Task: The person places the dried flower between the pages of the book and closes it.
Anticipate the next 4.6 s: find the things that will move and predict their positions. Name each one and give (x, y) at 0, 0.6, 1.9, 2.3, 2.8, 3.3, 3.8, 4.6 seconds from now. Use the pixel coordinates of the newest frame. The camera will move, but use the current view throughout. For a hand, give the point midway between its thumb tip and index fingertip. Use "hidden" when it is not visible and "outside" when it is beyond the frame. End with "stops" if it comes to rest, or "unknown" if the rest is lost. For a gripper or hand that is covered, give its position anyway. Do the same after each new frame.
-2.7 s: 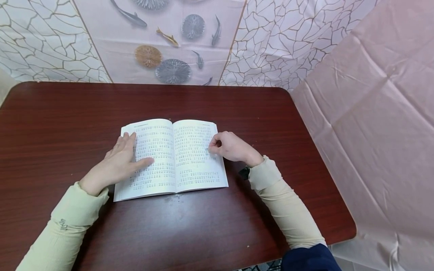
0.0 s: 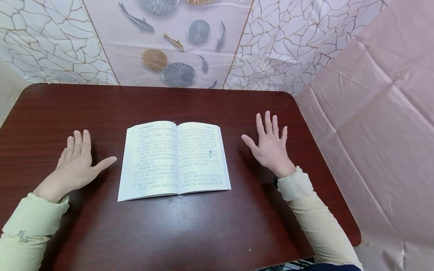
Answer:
left hand: (106, 143) (101, 143) (138, 155) (141, 155) (144, 154) (154, 153) (158, 147) (130, 120)
right hand: (254, 125) (257, 130) (229, 148) (225, 152) (224, 153) unknown

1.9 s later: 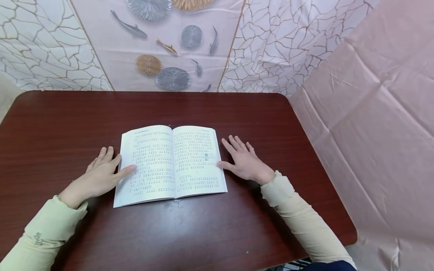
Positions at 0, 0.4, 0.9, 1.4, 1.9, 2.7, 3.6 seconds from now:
green-covered paperback book: (173, 163) (173, 163) (175, 163) (175, 163) (174, 162) (176, 161) (201, 158)
left hand: (133, 159) (137, 160) (139, 158) (150, 157) (154, 151) (125, 125) (202, 188)

